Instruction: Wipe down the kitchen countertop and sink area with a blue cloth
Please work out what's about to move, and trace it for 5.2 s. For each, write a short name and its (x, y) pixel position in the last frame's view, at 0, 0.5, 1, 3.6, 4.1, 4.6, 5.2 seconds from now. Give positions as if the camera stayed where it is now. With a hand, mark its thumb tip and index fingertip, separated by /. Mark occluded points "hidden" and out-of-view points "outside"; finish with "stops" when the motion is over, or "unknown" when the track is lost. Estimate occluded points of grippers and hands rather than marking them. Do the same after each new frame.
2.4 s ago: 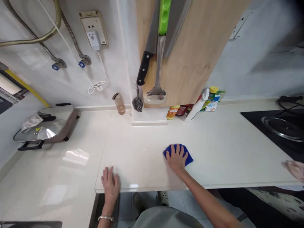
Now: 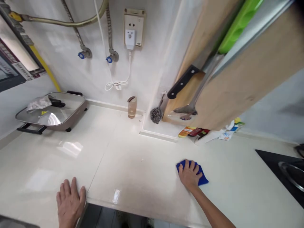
blue cloth: (192, 172) (144, 147) (130, 133) (192, 186) (193, 195) (164, 191) (110, 192)
right hand: (182, 166)/(187, 161) (136, 146)/(140, 139) (123, 134)/(126, 127) (183, 189)/(181, 174) (179, 192)/(181, 178) (152, 194)/(152, 178) (101, 202)/(100, 186)

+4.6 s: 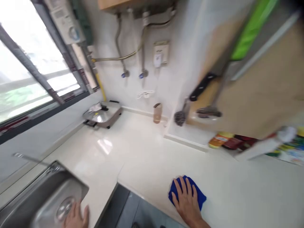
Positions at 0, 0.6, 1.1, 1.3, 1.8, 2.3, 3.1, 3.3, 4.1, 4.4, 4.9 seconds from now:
blue cloth: (187, 194) (134, 178) (118, 170) (114, 164) (103, 183) (109, 187) outside outside outside (92, 202) (80, 176)
left hand: (83, 209)/(79, 202) (87, 211)/(81, 203) outside/(71, 220) outside outside outside outside unknown
right hand: (173, 193)/(174, 178) (127, 184)/(127, 171) (110, 177)/(110, 166) (106, 172)/(106, 162) (94, 196)/(92, 183) (106, 206)/(97, 197) outside outside outside (94, 213)/(82, 210) (75, 183)/(73, 175)

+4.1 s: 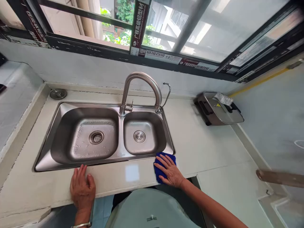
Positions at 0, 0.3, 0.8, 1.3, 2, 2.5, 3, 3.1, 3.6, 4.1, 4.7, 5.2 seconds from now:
blue cloth: (165, 167) (179, 159) (177, 131) (171, 111) (170, 108) (174, 124) (187, 154) (188, 156) (182, 138) (174, 120) (207, 153) outside
left hand: (89, 175)/(85, 165) (93, 175)/(86, 166) (97, 172)/(86, 166) (101, 167)/(87, 164) (99, 169)/(87, 165) (99, 170)/(87, 166) (100, 169)/(88, 165) (100, 169)/(88, 164) (100, 168)/(88, 163) (100, 168)/(88, 163) (103, 168)/(89, 160) unknown
right hand: (161, 177)/(154, 164) (173, 164)/(169, 154) (171, 132)/(171, 125) (165, 109)/(166, 105) (164, 105)/(166, 102) (167, 124)/(169, 118) (180, 158)/(178, 148) (181, 160)/(179, 150) (175, 140)/(175, 132) (167, 119)/(169, 114) (199, 149)/(201, 144) outside/(242, 227)

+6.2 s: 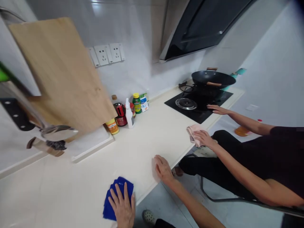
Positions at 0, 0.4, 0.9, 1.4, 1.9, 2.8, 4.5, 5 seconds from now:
blue cloth: (118, 198) (126, 165) (142, 138) (145, 132) (135, 154) (143, 147) (146, 118) (146, 118)
left hand: (129, 195)/(125, 184) (137, 167)/(136, 157) (149, 143)/(151, 135) (152, 137)/(154, 130) (135, 166)/(139, 156) (149, 148)/(150, 141) unknown
right hand: (158, 166)/(153, 157) (155, 164)/(153, 154) (156, 164)/(153, 153) (156, 164)/(153, 153) (155, 163)/(153, 154) (156, 163)/(154, 153) (140, 120)/(140, 116) (140, 120)/(139, 116)

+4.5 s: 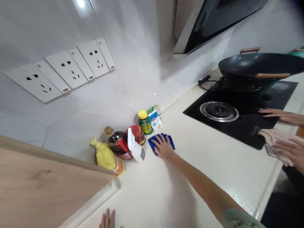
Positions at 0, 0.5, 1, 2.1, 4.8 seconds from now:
blue cloth: (161, 144) (161, 143) (173, 192) outside (161, 153)
right hand: (154, 148)/(152, 140) (153, 148)/(152, 140) (165, 198)/(159, 182) outside (152, 156)/(152, 146)

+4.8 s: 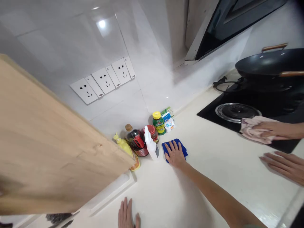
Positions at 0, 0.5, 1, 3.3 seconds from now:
blue cloth: (174, 151) (175, 210) (177, 223) (149, 174)
left hand: (134, 215)/(130, 201) (136, 217)/(131, 202) (168, 224)/(165, 205) (159, 176)/(152, 165)
right hand: (166, 154)/(165, 145) (164, 215)/(161, 195) outside/(203, 219) outside/(212, 226)

